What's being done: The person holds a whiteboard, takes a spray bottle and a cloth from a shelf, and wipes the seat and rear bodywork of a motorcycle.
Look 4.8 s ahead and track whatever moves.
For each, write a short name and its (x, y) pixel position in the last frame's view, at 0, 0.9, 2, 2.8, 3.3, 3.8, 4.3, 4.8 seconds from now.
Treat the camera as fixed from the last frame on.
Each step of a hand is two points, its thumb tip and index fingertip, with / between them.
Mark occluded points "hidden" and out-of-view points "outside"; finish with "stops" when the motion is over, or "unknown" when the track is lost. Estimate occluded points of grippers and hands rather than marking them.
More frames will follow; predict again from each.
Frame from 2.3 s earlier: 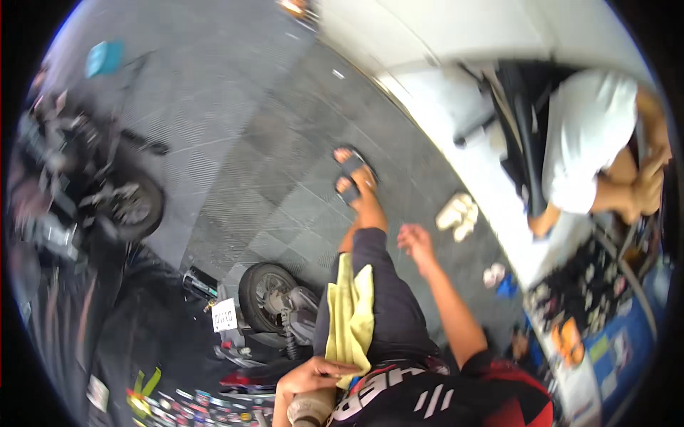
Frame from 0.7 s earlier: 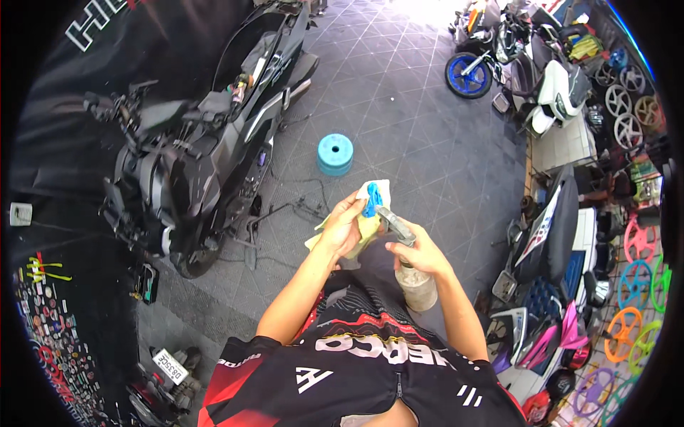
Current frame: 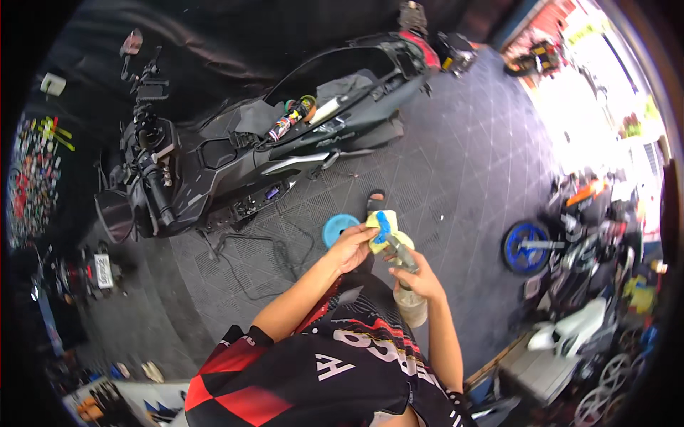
yellow cloth with blue clay piece: (385, 232) (335, 149) (330, 146) (331, 153) (329, 144) (318, 147) (329, 148) (321, 148)
translucent spray bottle with grey trigger: (408, 290) (456, 58) (421, 34) (426, 43) (441, 48) (426, 48) (421, 49) (414, 47)
left hand: (373, 228)/(383, 223) (333, 129)/(329, 137) (342, 134)/(335, 134) (340, 137)/(336, 138) (339, 137)/(333, 139) (326, 139)/(324, 145) (339, 133)/(334, 135) (326, 135)/(326, 141)
right hand: (392, 273)/(391, 250) (447, 55)/(434, 50) (423, 17)/(406, 10) (413, 25)/(396, 20) (441, 32)/(428, 28) (424, 32)/(407, 25) (418, 35)/(401, 28) (410, 31)/(397, 31)

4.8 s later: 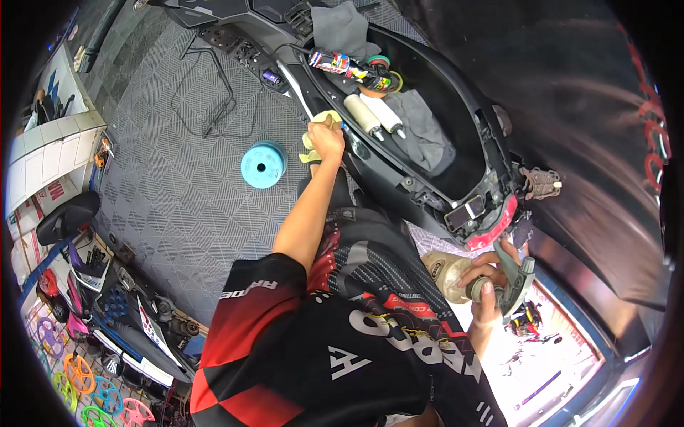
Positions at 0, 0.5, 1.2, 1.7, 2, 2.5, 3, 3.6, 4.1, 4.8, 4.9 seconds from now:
yellow cloth with blue clay piece: (321, 126) (313, 132) (322, 131) (325, 122) (323, 122) (318, 123) (320, 117) (321, 126) (318, 149) (311, 108) (315, 114)
translucent spray bottle with grey trigger: (465, 280) (468, 271) (476, 268) (472, 265) (478, 266) (481, 264) (480, 261) (474, 271) (469, 277) (486, 281) (492, 276)
left hand: (340, 125)/(334, 127) (341, 123)/(331, 124) (345, 132)/(337, 124) (341, 127)/(332, 120) (342, 129)/(331, 124) (337, 133)/(327, 129) (340, 126)/(325, 121) (343, 128)/(332, 124) (309, 126)/(308, 119) (328, 121)/(326, 110) (335, 130)/(333, 117)
right hand: (489, 285)/(502, 238) (495, 267)/(507, 227) (501, 263)/(516, 224) (497, 261)/(512, 222) (499, 266)/(519, 226) (502, 262)/(522, 224) (503, 259)/(520, 220) (490, 264)/(507, 224) (493, 274)/(507, 236) (499, 287)/(511, 250) (507, 281)/(517, 244)

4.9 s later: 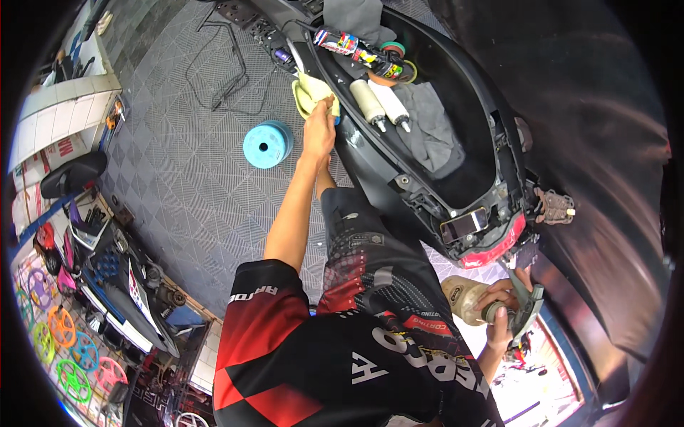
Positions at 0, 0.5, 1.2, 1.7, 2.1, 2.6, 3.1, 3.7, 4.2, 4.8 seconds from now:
yellow cloth with blue clay piece: (312, 94) (340, 133) (316, 106) (330, 125) (328, 117) (313, 97) (318, 98) (308, 107) (323, 100) (319, 104)
translucent spray bottle with grey trigger: (481, 302) (494, 298) (472, 296) (476, 275) (458, 277) (427, 282) (404, 281) (392, 240) (374, 225) (357, 210)
left hand: (332, 113)/(331, 100) (365, 163)/(361, 141) (342, 115)/(334, 99) (363, 164)/(363, 146) (355, 158)/(355, 136) (339, 120)/(333, 100) (340, 136)/(343, 115) (331, 112)/(324, 107) (334, 111)/(329, 102) (333, 114)/(328, 103)
right hand: (496, 312)/(516, 270) (513, 303)/(535, 264) (491, 302)/(513, 255) (495, 274)/(512, 219) (466, 281)/(490, 228) (433, 287)/(469, 236) (413, 285)/(448, 240) (378, 230)/(401, 196) (358, 218)/(376, 188) (340, 183)/(356, 162)

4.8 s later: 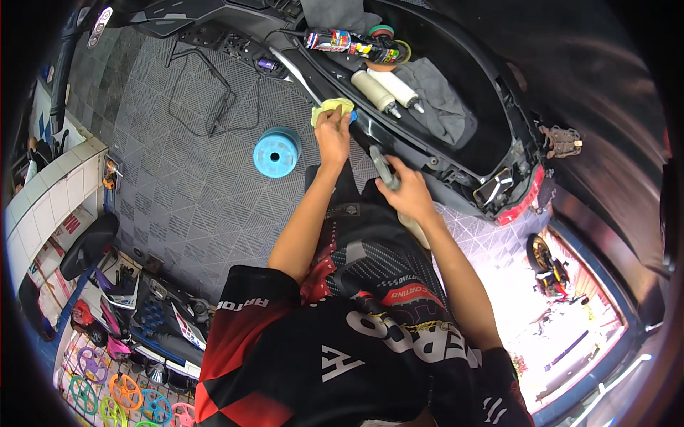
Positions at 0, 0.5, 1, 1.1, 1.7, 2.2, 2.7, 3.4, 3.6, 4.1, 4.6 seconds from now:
yellow cloth with blue clay piece: (331, 109) (329, 110) (335, 118) (336, 108) (329, 99) (339, 117) (331, 103) (324, 97) (348, 119) (348, 120) (369, 140)
translucent spray bottle with grey trigger: (401, 203) (394, 191) (412, 199) (415, 198) (421, 204) (436, 214) (453, 222) (454, 226) (447, 227) (448, 231) (460, 234)
left hand: (348, 115)/(339, 105) (350, 120)/(342, 109) (364, 119)/(352, 112) (356, 113)/(344, 110) (346, 109)/(335, 114) (361, 121)/(355, 119) (349, 120)/(354, 110) (342, 116)/(348, 107) (393, 157)/(404, 150) (380, 140)/(379, 132) (372, 140)/(361, 131)
right hand: (379, 182)/(386, 157) (373, 163)/(380, 149) (392, 169)/(401, 151) (394, 168)/(404, 149) (405, 180)/(411, 155) (426, 206)/(432, 175) (442, 217)/(451, 186) (442, 223)/(450, 194) (438, 225)/(445, 195) (438, 230)/(447, 199) (451, 228)/(456, 201)

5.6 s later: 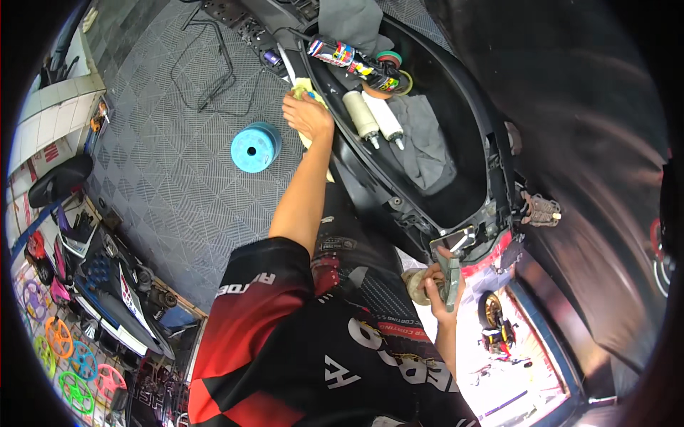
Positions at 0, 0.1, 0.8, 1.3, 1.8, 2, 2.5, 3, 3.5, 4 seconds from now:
yellow cloth with blue clay piece: (303, 96) (300, 85) (323, 157) (349, 222) (222, 269) (193, 271) (202, 283) (105, 182) (65, 118) hidden
translucent spray bottle with grey trigger: (430, 285) (425, 286) (451, 314) (430, 335) (365, 299) (352, 288) (194, 175) (86, 80) (112, 44) hidden
left hand: (306, 94)/(293, 95) (302, 85)/(288, 86) (357, 155)/(344, 150) (341, 222)/(332, 209) (212, 285)/(210, 277) (200, 287)/(199, 280) (199, 277)/(200, 276) (104, 192)/(107, 192) (62, 114)/(63, 115) unknown
right hand: (428, 279)/(440, 251) (421, 284)/(434, 256) (446, 312)/(459, 288) (436, 329)/(450, 306) (350, 284)/(358, 264) (332, 276)/(340, 255) (192, 165)/(183, 136) (87, 82)/(84, 59) (110, 44)/(122, 19) unknown

